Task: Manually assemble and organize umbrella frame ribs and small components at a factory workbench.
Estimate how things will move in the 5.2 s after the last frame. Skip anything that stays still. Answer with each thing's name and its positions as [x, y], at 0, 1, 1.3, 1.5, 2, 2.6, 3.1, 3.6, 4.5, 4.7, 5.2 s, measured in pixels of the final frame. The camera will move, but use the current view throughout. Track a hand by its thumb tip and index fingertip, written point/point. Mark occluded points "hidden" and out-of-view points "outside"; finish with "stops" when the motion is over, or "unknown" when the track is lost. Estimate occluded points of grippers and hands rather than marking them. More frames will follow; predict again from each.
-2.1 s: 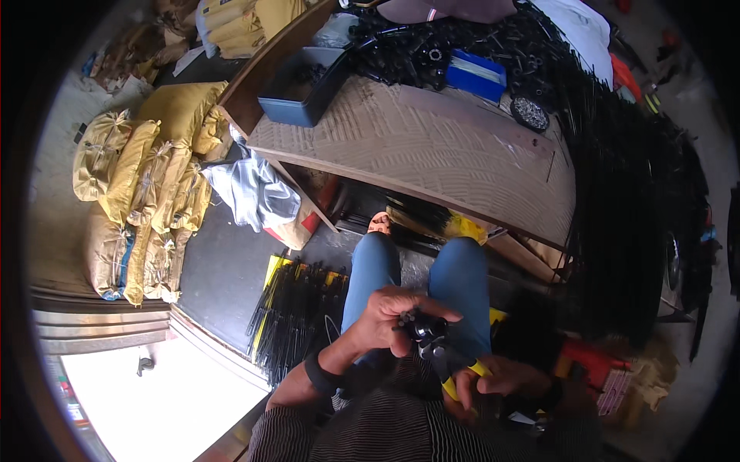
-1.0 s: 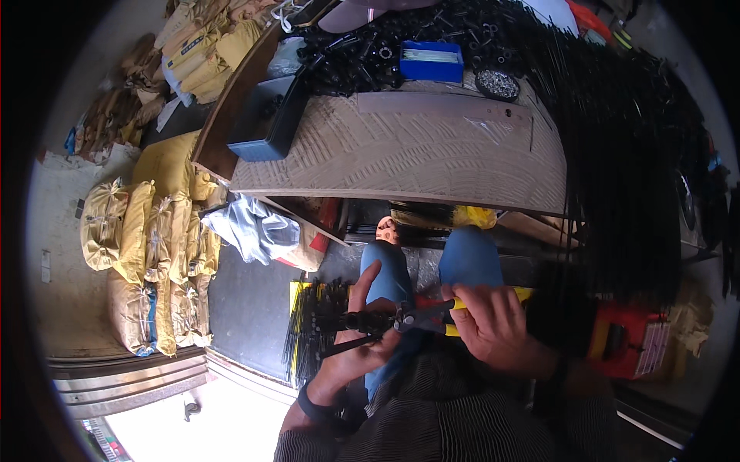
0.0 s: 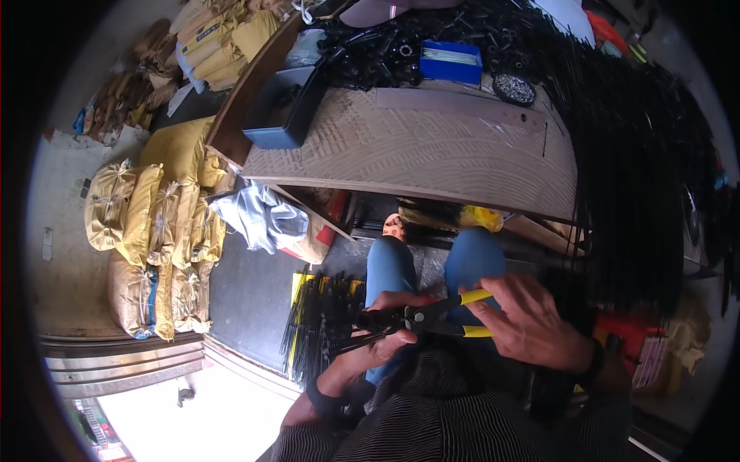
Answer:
yellow-handled end-cutting pliers: [462, 315] [447, 315] [452, 310] [450, 315] [528, 75] [522, 80] [519, 79] [498, 166] [483, 295] [440, 278] [484, 255]
black umbrella frame rib assembly: [377, 322] [364, 292] [364, 300] [366, 298] [392, 289] [373, 287] [375, 287] [362, 277] [399, 312] [397, 301] [412, 297]
left hand: [416, 344]/[417, 298] [344, 299]/[395, 280] [350, 308]/[389, 285] [357, 304]/[391, 287] [371, 286]/[413, 278] [349, 283]/[389, 278] [350, 288]/[387, 280] [348, 286]/[393, 267] [396, 326]/[426, 297] [393, 301]/[404, 296] [406, 310]/[433, 295]
right hand: [481, 320]/[474, 299] [449, 334]/[450, 321] [463, 328]/[458, 302] [450, 332]/[440, 296] [516, 95]/[522, 94] [525, 96]/[529, 91] [516, 95]/[525, 90] [464, 204]/[463, 199] [439, 305]/[443, 296] [436, 297]/[443, 283] [442, 305]/[445, 298]

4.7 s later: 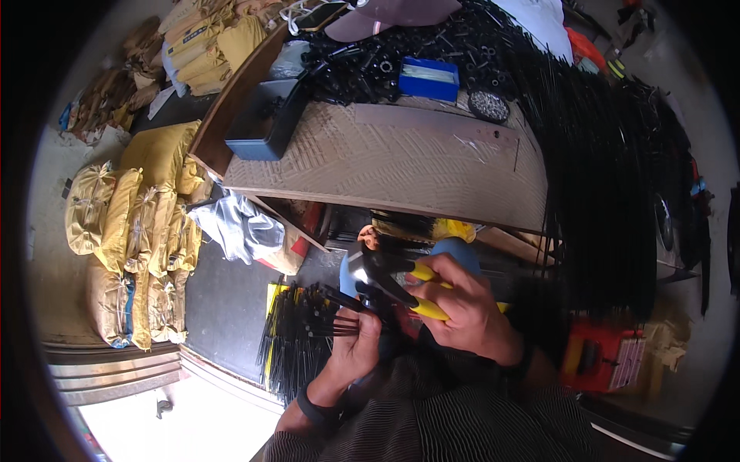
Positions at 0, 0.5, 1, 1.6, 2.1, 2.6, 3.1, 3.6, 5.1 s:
yellow-handled end-cutting pliers: [414, 288] [459, 265] [458, 277] [450, 273] [436, 276] [427, 269] [446, 323] [457, 313] [474, 185]
black umbrella frame rib assembly: [372, 310] [387, 306] [389, 307] [380, 312] [379, 312] [376, 315] [369, 320] [370, 318] [295, 336]
left hand: [369, 310]/[379, 305] [382, 318]/[408, 303] [389, 318]/[408, 299] [380, 326]/[400, 308] [378, 324]/[395, 306] [379, 329]/[390, 301] [362, 327]/[393, 296] [369, 328]/[393, 294] [255, 353]/[286, 305]
right hand: [410, 306]/[416, 292] [416, 313]/[418, 306] [407, 313]/[413, 303] [408, 317]/[408, 305] [400, 315]/[399, 306] [392, 318]/[390, 309] [463, 322]/[457, 306] [472, 308]/[473, 285] [459, 199]/[475, 181]

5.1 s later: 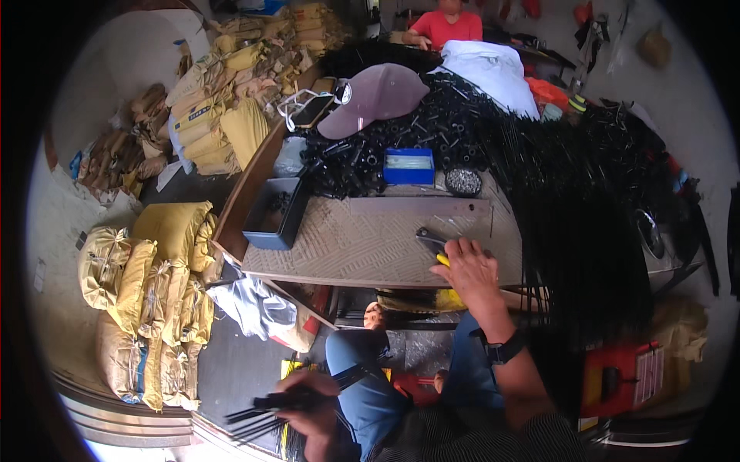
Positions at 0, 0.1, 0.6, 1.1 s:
black umbrella frame rib assembly: [310, 393] [288, 389] [474, 329] [377, 368]
left hand: [277, 406]/[302, 369] [201, 411]/[221, 381] [399, 370]/[401, 365] [377, 375]/[369, 353]
right hand: [439, 272]/[451, 254] [409, 299]/[413, 281] [428, 342]/[435, 345] [375, 382]/[368, 343]

